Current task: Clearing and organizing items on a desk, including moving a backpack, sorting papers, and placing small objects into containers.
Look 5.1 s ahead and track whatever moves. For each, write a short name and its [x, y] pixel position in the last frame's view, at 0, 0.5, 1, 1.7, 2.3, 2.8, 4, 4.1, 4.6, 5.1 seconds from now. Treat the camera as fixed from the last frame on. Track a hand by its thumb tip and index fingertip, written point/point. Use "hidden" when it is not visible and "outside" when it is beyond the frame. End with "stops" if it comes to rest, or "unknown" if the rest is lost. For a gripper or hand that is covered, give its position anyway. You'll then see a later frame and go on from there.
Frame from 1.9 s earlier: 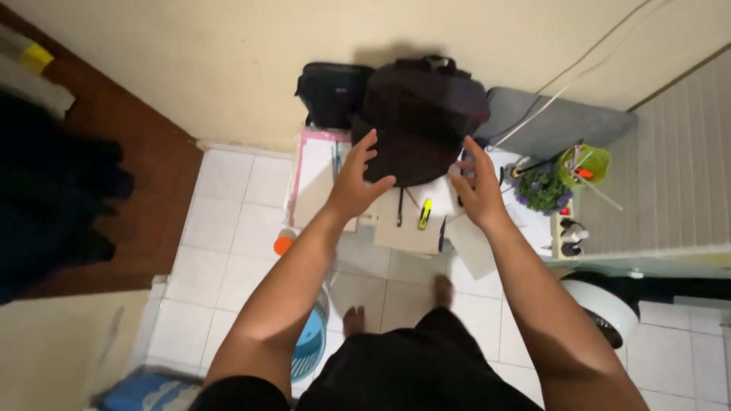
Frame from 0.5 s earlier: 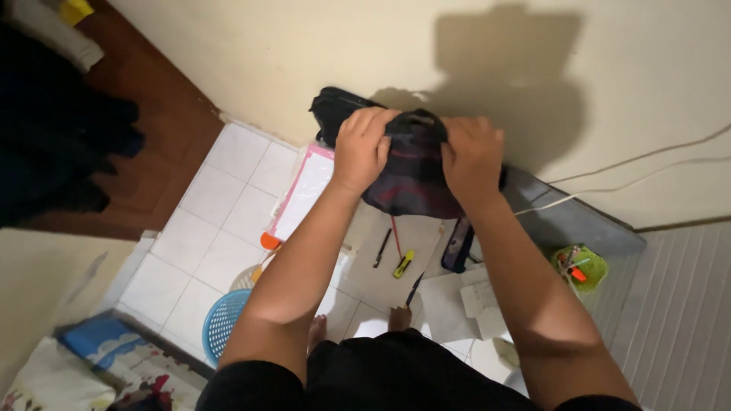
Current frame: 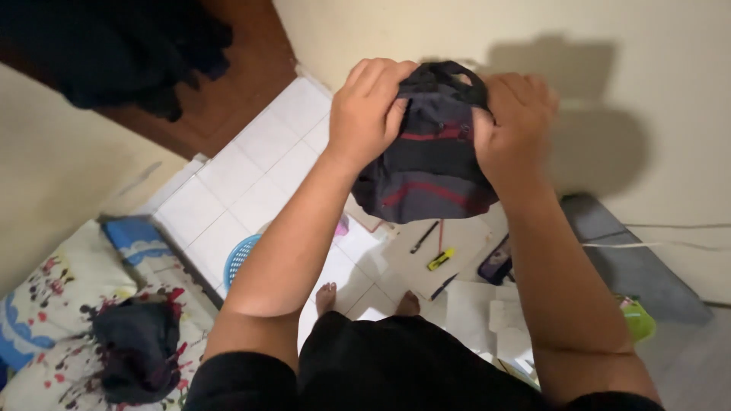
black backpack with red trim: [429, 148] [256, 133] [206, 91] [259, 60] [288, 66] [275, 62] [332, 284] [343, 289] [366, 272] [368, 259]
left hand: [397, 91]/[412, 69] [210, 74]/[219, 57] [165, 36]/[168, 15] [220, 12]/outside [261, 20]/[264, 7] [238, 15]/[243, 5] [298, 271]/[306, 257] [312, 281]/[320, 268] [350, 267]/[353, 263] [370, 251]/[374, 248]
right hand: [484, 104]/[478, 89] [277, 80]/[277, 73] [216, 49]/[211, 38] [267, 22]/[265, 16] [292, 33]/[295, 30] [277, 36]/[280, 30] [327, 283]/[329, 273] [340, 292]/[344, 283] [370, 281]/[375, 279] [369, 260]/[370, 251]

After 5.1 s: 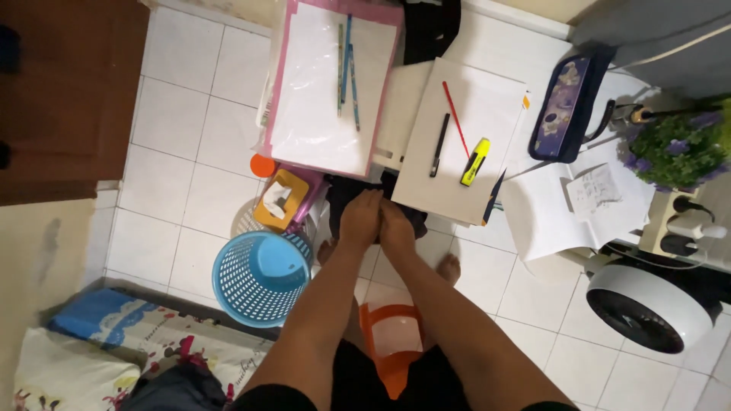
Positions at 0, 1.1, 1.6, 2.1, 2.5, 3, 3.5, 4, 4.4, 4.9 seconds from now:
black backpack with red trim: [375, 203] [377, 247] stops
small black shoulder bag: [429, 23] outside outside outside hidden [410, 321] [386, 245] [384, 202] [390, 208] [452, 222]
left hand: [378, 200]/[381, 192] outside unknown
right hand: [382, 211]/[376, 198] outside outside unknown

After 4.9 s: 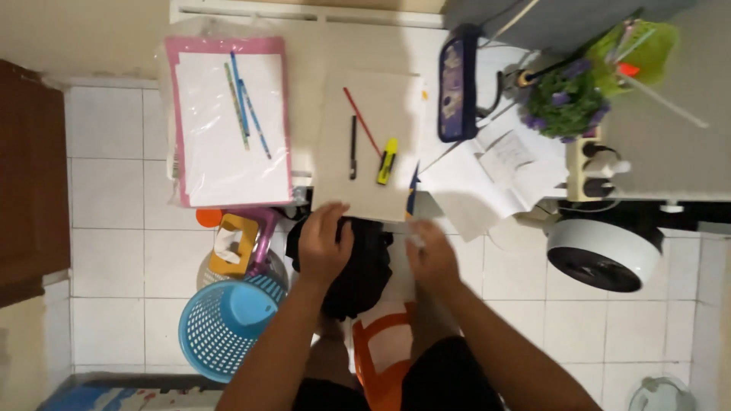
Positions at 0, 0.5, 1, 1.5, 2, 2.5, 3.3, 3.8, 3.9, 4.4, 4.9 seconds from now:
purple and navy pencil case: [458, 86] [451, 80] [453, 76] [419, 91] [230, 210] [245, 315] [236, 312] stops
small potted plant with purple flowers: [565, 100] [565, 100] [565, 100] [565, 100] [565, 100] [565, 100] [565, 100] [565, 100] [565, 100] [544, 107] [535, 107]
left hand: [349, 220]/[347, 205] [456, 148]/[457, 102] [471, 89]/[491, 52] [428, 63]/[431, 64] [136, 270]/[144, 261] [174, 371]/[178, 366] [219, 286]/[203, 272] [447, 176]/[451, 148] [480, 166]/[487, 135] [508, 134]/[516, 85] [498, 104]/[512, 78]
right hand: [408, 242]/[409, 226] [463, 100]/[484, 75] [491, 86]/[486, 68] [457, 68]/[449, 68] [178, 226]/[172, 233] [197, 337]/[197, 339] [243, 259]/[233, 247] [519, 170]/[540, 146] [547, 160]/[576, 132] [537, 136]/[580, 101] [543, 132]/[567, 99]

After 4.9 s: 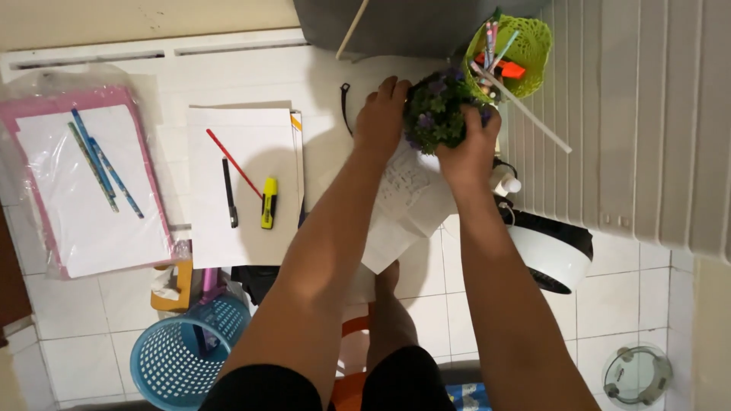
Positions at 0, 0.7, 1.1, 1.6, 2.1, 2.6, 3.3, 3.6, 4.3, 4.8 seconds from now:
small potted plant with purple flowers: [441, 111] [420, 104] [352, 111] [117, 209] [22, 396] [105, 385] [205, 333] [221, 325] [196, 349] [214, 342]
small black and gold trinket: [386, 88] [365, 78] [286, 110] [7, 272] outside outside hidden hidden hidden hidden
left hand: [398, 114]/[406, 85] [353, 99]/[356, 72] [294, 127]/[278, 103] [60, 273]/[1, 267] outside outside [202, 358]/[196, 350] [214, 342]/[214, 335] [209, 349]/[212, 343] [153, 363]/[146, 357]
right hand: [443, 145]/[461, 107] [429, 132]/[444, 102] [358, 141]/[363, 112] [123, 255]/[77, 237] outside [106, 400]/[76, 399] [208, 340]/[197, 331] [218, 324]/[216, 320] [189, 348]/[179, 343] [169, 364]/[135, 359]

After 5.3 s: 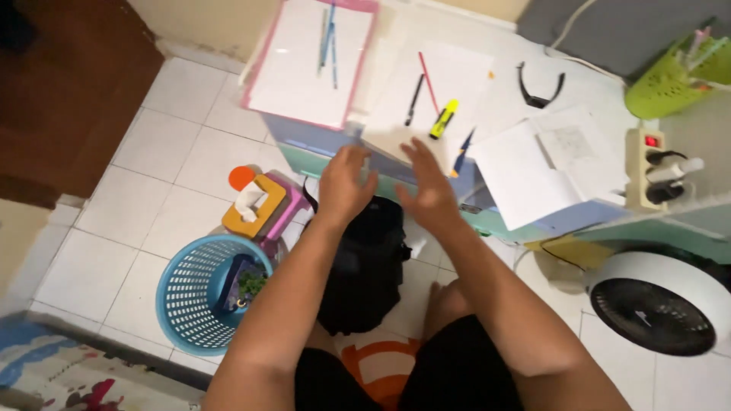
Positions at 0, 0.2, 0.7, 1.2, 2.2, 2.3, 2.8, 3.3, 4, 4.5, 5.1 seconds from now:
white paper sheets with handwritten note: [546, 163] [546, 163] [546, 163] [544, 174] [549, 180] [550, 180] [552, 168] [442, 88] [277, 49] [280, 54] [318, 61]
bunch of blue and green pencils: [328, 43] [328, 43] [328, 43] [328, 43] [328, 43] [328, 43] [328, 43] [328, 43] [328, 43] [342, 16] [381, 30]
left hand: [375, 173]/[371, 155] [424, 148]/[420, 127] [508, 149]/[511, 129] [543, 146]/[530, 113] [564, 140]/[539, 128] [564, 145]/[543, 125] [562, 144]/[551, 120] [422, 63]/[392, 33] [248, 17]/[241, 7] [253, 19]/[246, 11] [300, 40]/outside
right hand: [398, 184]/[403, 146] [449, 171]/[466, 138] [556, 162]/[577, 142] [552, 177]/[568, 158] [564, 184]/[567, 162] [563, 185]/[565, 162] [573, 178]/[582, 150] [492, 111]/[501, 84] [338, 34]/[345, 31] [339, 42]/[347, 30] [388, 60]/[397, 34]

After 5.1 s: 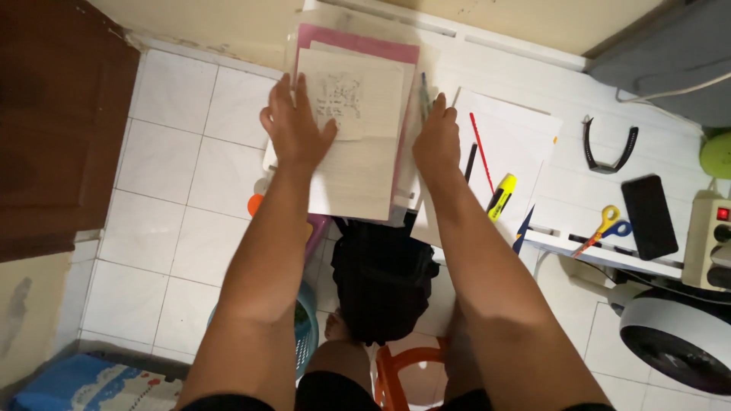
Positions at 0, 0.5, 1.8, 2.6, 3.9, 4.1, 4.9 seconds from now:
bunch of blue and green pencils: [425, 100] [437, 107] [429, 119] [436, 102] [510, 146] [520, 158] [520, 158]
yellow highlighter: [501, 198] [501, 198] [500, 196] [486, 157] [526, 164] stops
red pencil: [482, 152] [482, 152] [482, 152] [482, 134] [522, 135] stops
black pen: [469, 166] [469, 166] [469, 166] [481, 162] [507, 172] stops
pink folder with paper in plastic wrap: [356, 114] [355, 117] [342, 125] stops
left hand: [330, 122]/[300, 76] [361, 130]/[334, 85] [396, 165]/[385, 138] [430, 132]/[422, 132] [496, 178]/[487, 157] [555, 185]/[560, 158] outside
right hand: [433, 135]/[443, 102] [399, 134]/[404, 98] [500, 181]/[523, 164] [483, 176]/[496, 162] [587, 171]/[617, 154] [713, 173]/outside outside

